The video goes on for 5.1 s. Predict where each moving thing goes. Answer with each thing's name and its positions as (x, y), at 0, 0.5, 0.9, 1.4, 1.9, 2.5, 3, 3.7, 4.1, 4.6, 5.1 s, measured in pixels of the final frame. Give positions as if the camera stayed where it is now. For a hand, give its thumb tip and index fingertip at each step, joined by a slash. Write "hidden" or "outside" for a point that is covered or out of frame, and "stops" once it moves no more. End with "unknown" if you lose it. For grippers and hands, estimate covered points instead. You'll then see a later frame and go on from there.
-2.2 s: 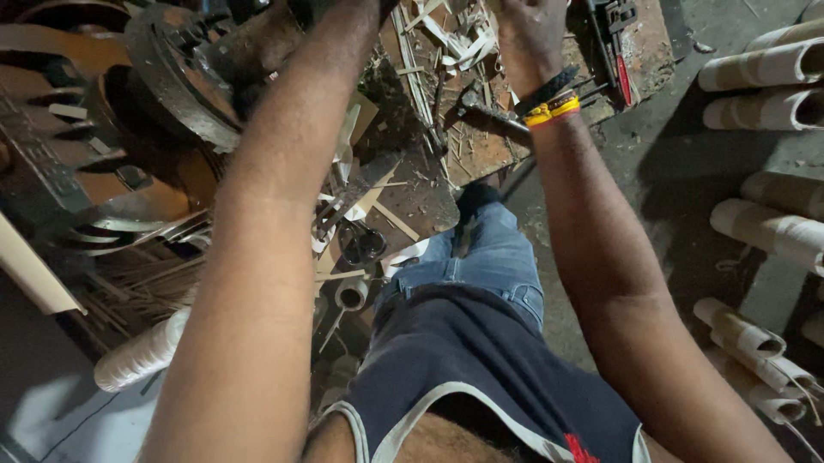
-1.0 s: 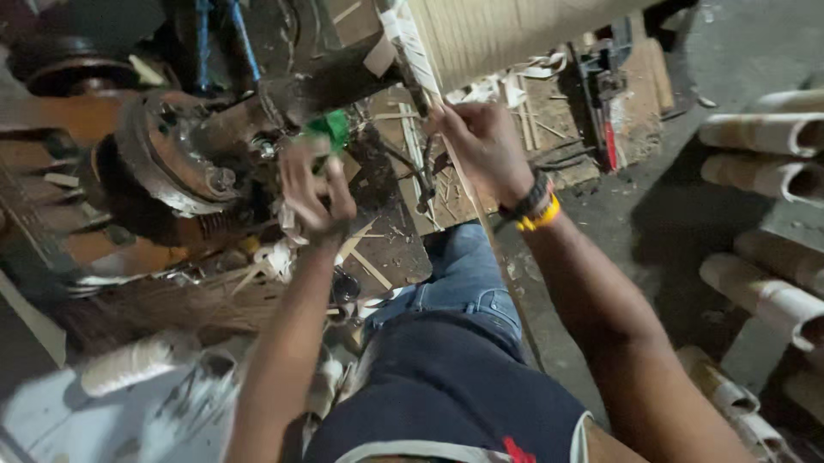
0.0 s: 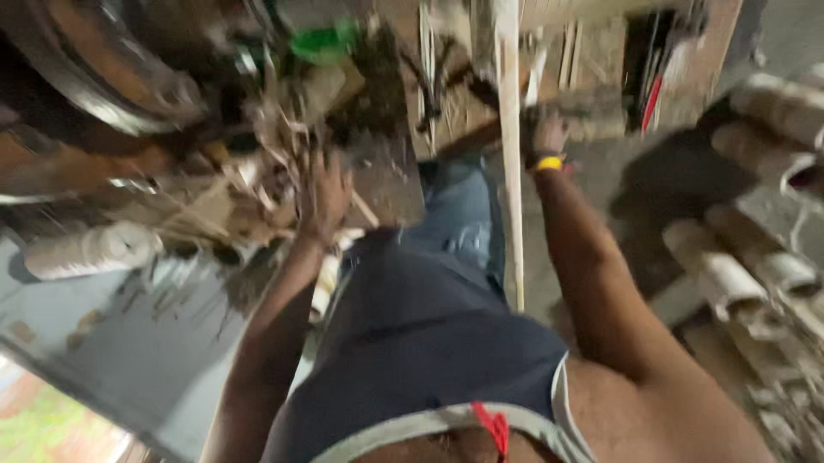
claw hammer: (489, 93) (501, 83) (510, 96) (522, 114) (512, 123) (606, 112) outside outside outside outside outside
flat slotted metal bar: (296, 194) (237, 265) (511, 158) (224, 27) (305, 85) (160, 175) (151, 32) outside outside outside outside
left hand: (353, 171)/(334, 146) (277, 244)/(250, 206) outside/(614, 49) (360, 141)/(321, 119) (345, 211)/(350, 183) (238, 304)/(229, 249) (180, 191)/(74, 105) (134, 42)/outside (268, 158)/(181, 119) (577, 158)/(574, 142) (563, 151)/(532, 127)
right hand: (524, 108)/(537, 95) (497, 91)/(509, 78) (498, 96)/(514, 81) (508, 135)/(525, 137) (500, 146)/(512, 157) (596, 162)/(592, 174) outside outside outside outside outside

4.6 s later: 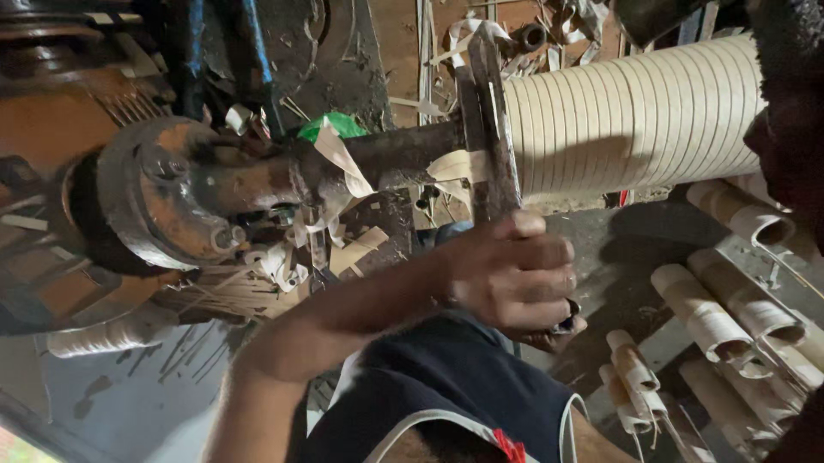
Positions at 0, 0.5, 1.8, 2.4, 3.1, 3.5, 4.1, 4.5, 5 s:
claw hammer: (657, 18) (557, 77) (670, 80) (696, 92) (723, 121) (678, 173) (628, 179) (608, 211) (638, 209)
flat slotted metal bar: (496, 161) (489, 181) (505, 198) (502, 208) (533, 254) (379, 305) (324, 302) (311, 246) (326, 265)
left hand: (553, 305)/(549, 298) (540, 323)/(515, 307) (556, 355)/(551, 336) (535, 316)/(523, 314) (553, 284)/(533, 286) (465, 404)/(440, 387) (419, 367)/(384, 363) (395, 280)/(387, 253) (500, 199)/(501, 188)
right hand: (707, 130)/(735, 49) (690, 158)/(708, 85) (691, 170)/(722, 105) (681, 211)/(736, 141) (714, 212)/(783, 152) (658, 246)/(722, 201) (609, 277)/(649, 227) (590, 274)/(634, 231) (619, 257)/(661, 242)

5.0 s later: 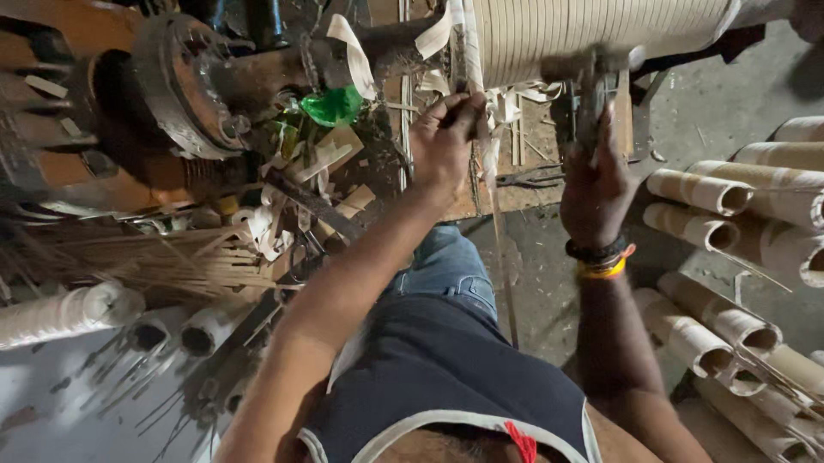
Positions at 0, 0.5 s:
claw hammer: (590, 87) (523, 187)
left hand: (479, 98)/(479, 94) (457, 116)/(463, 109)
right hand: (582, 143)/(612, 110) (514, 203)/(526, 180)

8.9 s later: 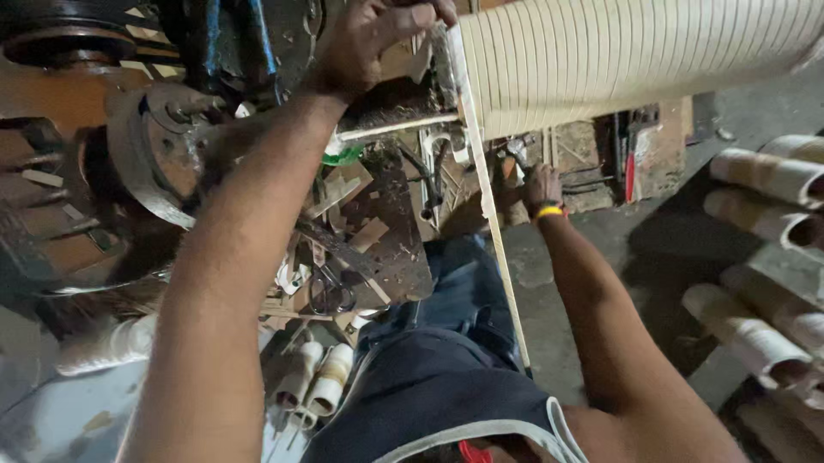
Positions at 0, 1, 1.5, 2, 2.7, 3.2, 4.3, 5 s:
claw hammer: (523, 159) (518, 92) (671, 162) (528, 179) (505, 194) (633, 273) stops
right hand: (509, 162)/(521, 149) (562, 174)/(561, 111) (648, 225)/(688, 186) (524, 195)/(539, 162) (499, 190)/(521, 168) (458, 171)/(467, 161) (357, 199)/(353, 190) (363, 167)/(366, 150)

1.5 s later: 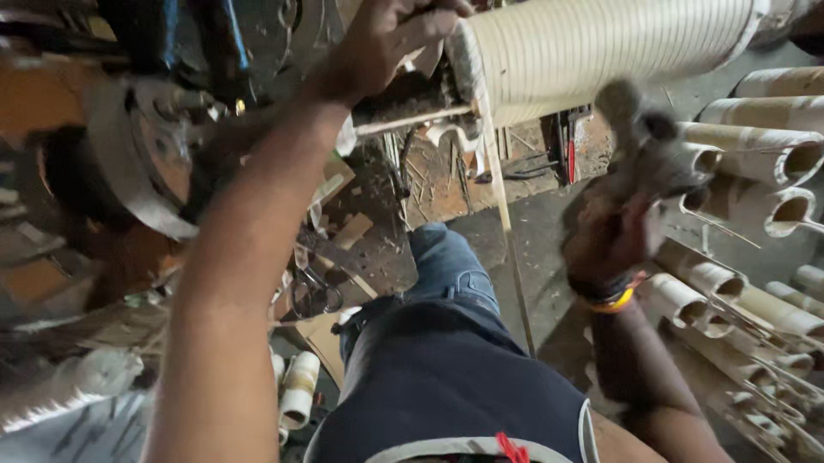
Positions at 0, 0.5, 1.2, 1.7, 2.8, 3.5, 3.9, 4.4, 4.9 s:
claw hammer: (644, 141) (501, 166) (498, 179) (639, 231) stops
cream paper strip: hidden hidden hidden hidden hidden (334, 193) (371, 179) (426, 159) (494, 134)
left hand: (447, 32)/(455, 16) (414, 58)/(413, 67) (430, 166)/(430, 168) (474, 202)/(453, 214) (488, 140)/(513, 126) (481, 131)/(510, 120) (495, 138)/(510, 150) (490, 150)/(510, 143) (509, 99)/(516, 84)
right hand: (624, 195)/(656, 161) (489, 182)/(500, 151) (475, 177)/(495, 156) (449, 160)/(459, 150) (344, 194)/(337, 185) (348, 161)/(349, 144) (481, 145)/(492, 134) (444, 126)/(469, 105) (503, 160)/(525, 128)

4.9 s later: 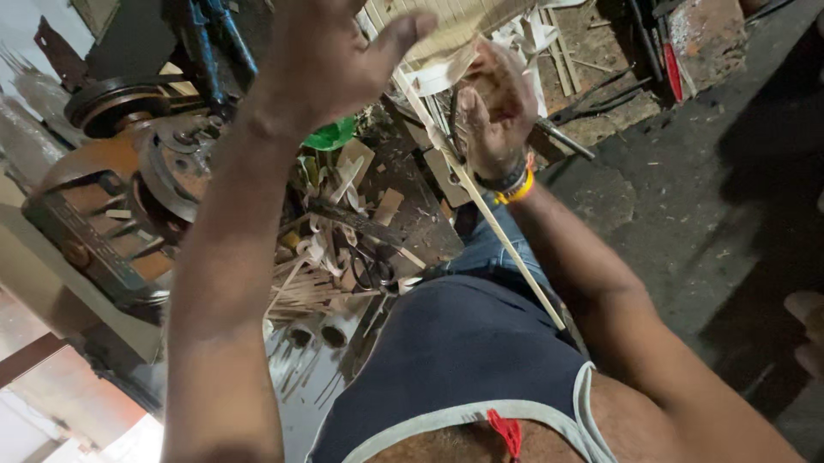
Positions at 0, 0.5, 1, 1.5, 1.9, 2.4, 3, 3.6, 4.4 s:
cream paper strip: (444, 71) (435, 54) (462, 36) stops
left hand: (420, 27)/(418, 8) (377, 61)/(369, 40) (348, 109)/(337, 89) (298, 170)/(282, 151) (280, 203)/(263, 187) (285, 126)/(271, 109) (377, 9)/outside outside outside
right hand: (472, 96)/(489, 50) (486, 38)/(473, 33) outside (468, 31)/(439, 10) outside outside outside unknown

